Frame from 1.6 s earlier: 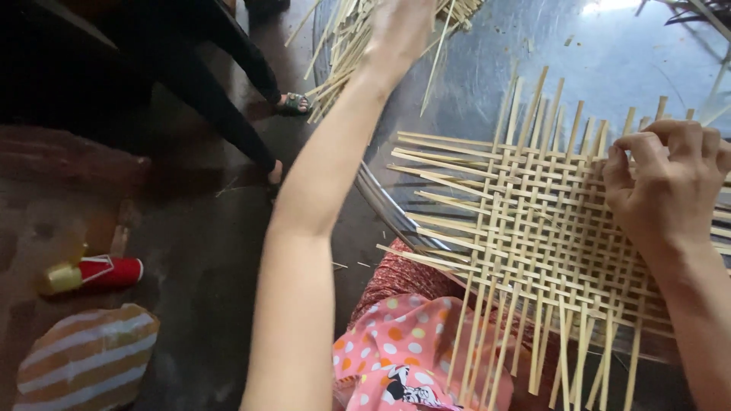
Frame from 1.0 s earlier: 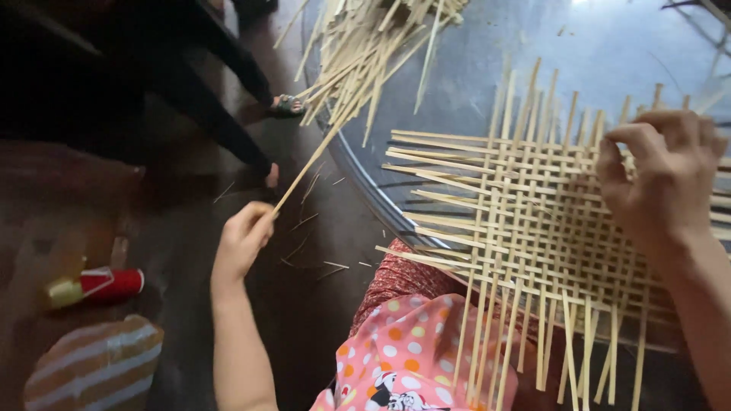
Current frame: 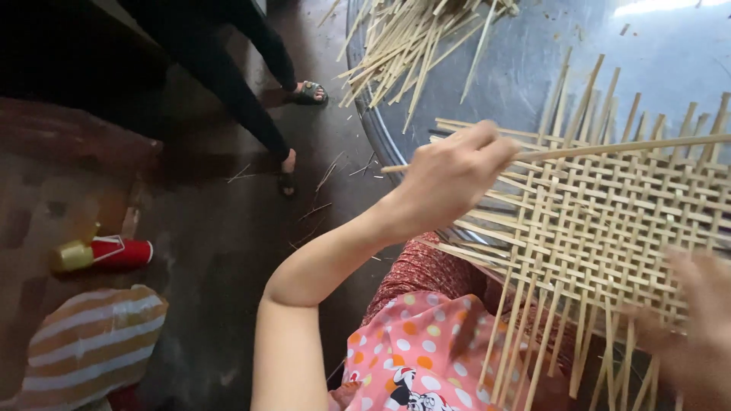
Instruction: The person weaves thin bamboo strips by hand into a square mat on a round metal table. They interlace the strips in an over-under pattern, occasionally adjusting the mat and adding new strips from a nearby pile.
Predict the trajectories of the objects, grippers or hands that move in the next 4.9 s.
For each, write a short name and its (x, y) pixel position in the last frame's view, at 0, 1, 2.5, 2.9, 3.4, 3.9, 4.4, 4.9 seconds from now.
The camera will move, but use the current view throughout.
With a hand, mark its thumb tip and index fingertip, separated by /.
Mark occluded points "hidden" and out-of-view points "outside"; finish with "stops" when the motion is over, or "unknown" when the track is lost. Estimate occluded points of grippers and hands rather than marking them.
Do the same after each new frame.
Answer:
woven bamboo mat: (617, 228) (623, 181) (591, 214) (592, 209) (580, 227) (616, 239) (601, 235) (604, 237)
long thin bamboo strip: (577, 152) (603, 59) (550, 167) (573, 100) (634, 88) (556, 43) (665, 31) (687, 36)
left hand: (504, 158)/(514, 154) (493, 99)/(507, 90) (444, 177)/(429, 186) (451, 161)/(456, 165) (543, 108)/(560, 91) (508, 89)/(512, 98) (615, 60)/(607, 66) (617, 81)/(605, 70)
right hand: (645, 296)/(676, 243) (554, 298)/(568, 246) outside/(680, 295) (612, 335)/(650, 276) (626, 364)/(591, 306) (713, 310)/(700, 264) (636, 95)/(641, 80) (646, 108)/(634, 105)

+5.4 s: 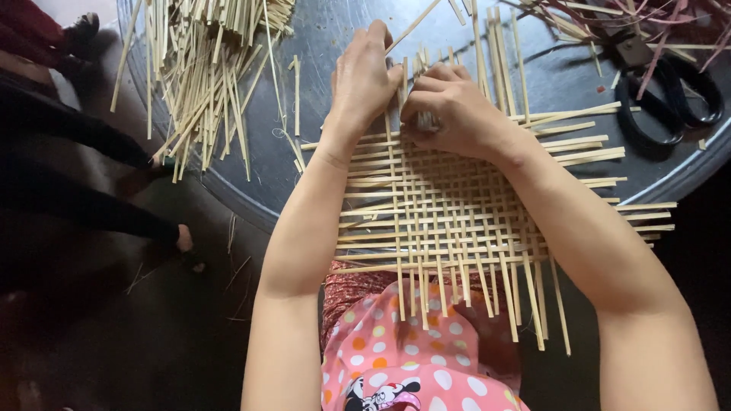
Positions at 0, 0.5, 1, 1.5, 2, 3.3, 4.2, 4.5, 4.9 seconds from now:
long thin bamboo strip: (423, 16) (421, 17) (429, 13) (424, 15) (423, 14) (409, 8) (503, 28) (546, 44) (553, 43)
left hand: (394, 66)/(387, 51) (394, 65)/(384, 56) (397, 63)/(387, 51) (394, 66)/(389, 47) (390, 63)/(385, 59) (385, 56)/(385, 54) (408, 72)/(391, 85) (413, 80)/(393, 96) (415, 76)/(407, 91)
right hand: (406, 131)/(406, 120) (416, 118)/(417, 133) (415, 119)/(413, 129) (405, 106)/(396, 105) (410, 123)/(408, 116) (400, 107)/(400, 83) (415, 85)/(420, 64) (406, 83)/(418, 47) (407, 76)/(413, 64)

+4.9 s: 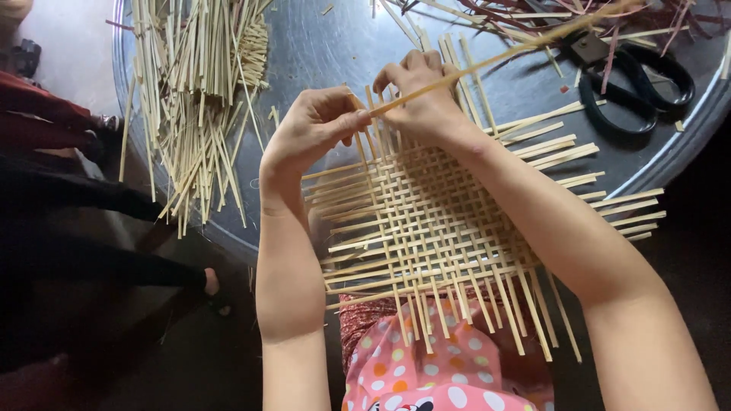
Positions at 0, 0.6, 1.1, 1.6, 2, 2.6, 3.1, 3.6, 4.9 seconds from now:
long thin bamboo strip: (491, 62) (442, 52) (440, 68) (452, 50) (446, 50) (452, 52) (452, 54) (443, 56) (444, 56)
right hand: (373, 106)/(378, 94) (382, 102)/(381, 99) (410, 130)/(419, 130) (397, 119)/(409, 120) (417, 126)/(420, 128) (411, 105)/(414, 108) (411, 104)/(415, 110) (416, 115)/(421, 115) (406, 112)/(412, 117)

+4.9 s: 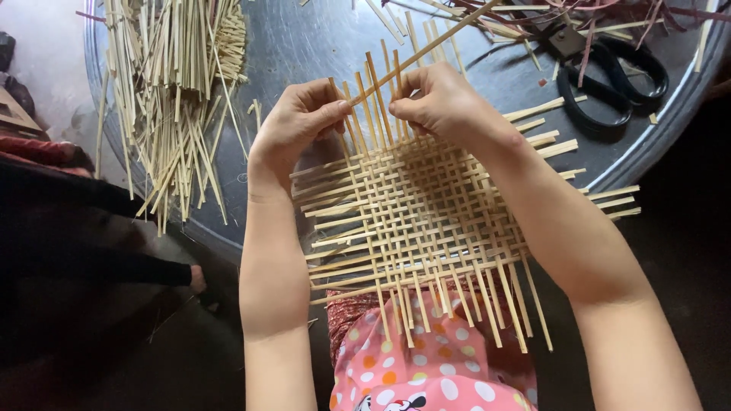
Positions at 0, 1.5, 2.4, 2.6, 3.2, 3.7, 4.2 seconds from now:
woven bamboo mat: (429, 209) (429, 210) (432, 206) (432, 206) (433, 206) (439, 201) (439, 196)
long thin bamboo strip: (425, 50) (417, 50) (449, 48) (448, 45) (444, 46) (457, 40) (454, 48)
right hand: (388, 107)/(395, 112) (423, 110)/(429, 112) (422, 87)/(440, 91) (433, 82)/(440, 95) (453, 81)/(459, 78) (459, 78)/(467, 80) (461, 72)/(466, 76)

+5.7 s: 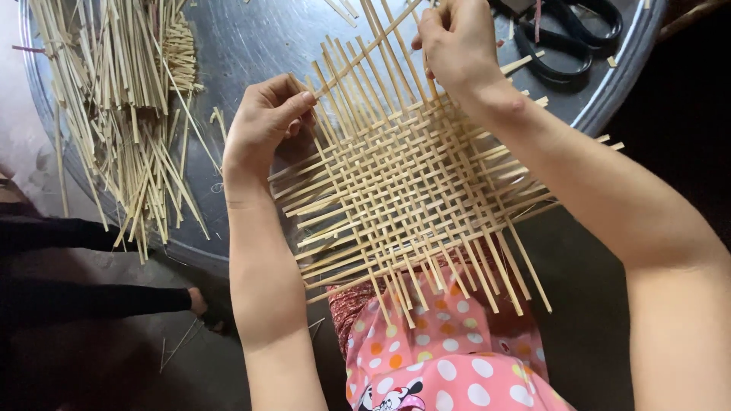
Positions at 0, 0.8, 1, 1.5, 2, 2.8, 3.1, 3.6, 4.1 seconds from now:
long thin bamboo strip: (391, 29) (401, 42) (404, 48) (399, 58) (355, 81) (378, 104) stops
left hand: (314, 94)/(308, 110) (317, 100)/(312, 118) (315, 102)/(312, 116) (304, 99)/(293, 94) (388, 105)/(344, 73) (388, 117)/(358, 110) (386, 133)/(362, 111) (395, 153)/(359, 110) (398, 152)/(359, 109)
right hand: (428, 13)/(435, 44) (433, 35)/(414, 18) (423, 40)/(415, 33) (418, 46)/(408, 19) (385, 82)/(392, 59) (398, 82)/(411, 82) (392, 103)/(389, 96) (395, 111)/(390, 99) (401, 94)/(385, 85)

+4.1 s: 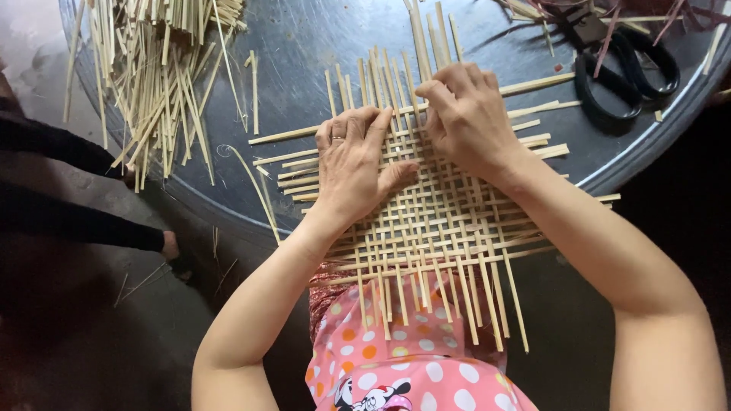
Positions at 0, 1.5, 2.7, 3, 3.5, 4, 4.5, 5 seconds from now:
left hand: (418, 165)/(389, 111) (418, 165)/(386, 116) (406, 164)/(373, 104) (400, 163)/(369, 99) (386, 155)/(364, 108) (396, 164)/(377, 116) stops
right hand: (436, 106)/(423, 93) (409, 117)/(395, 108) (389, 144)/(382, 120) (390, 135)/(385, 126) (392, 133)/(382, 119) (415, 115)/(416, 110) stops

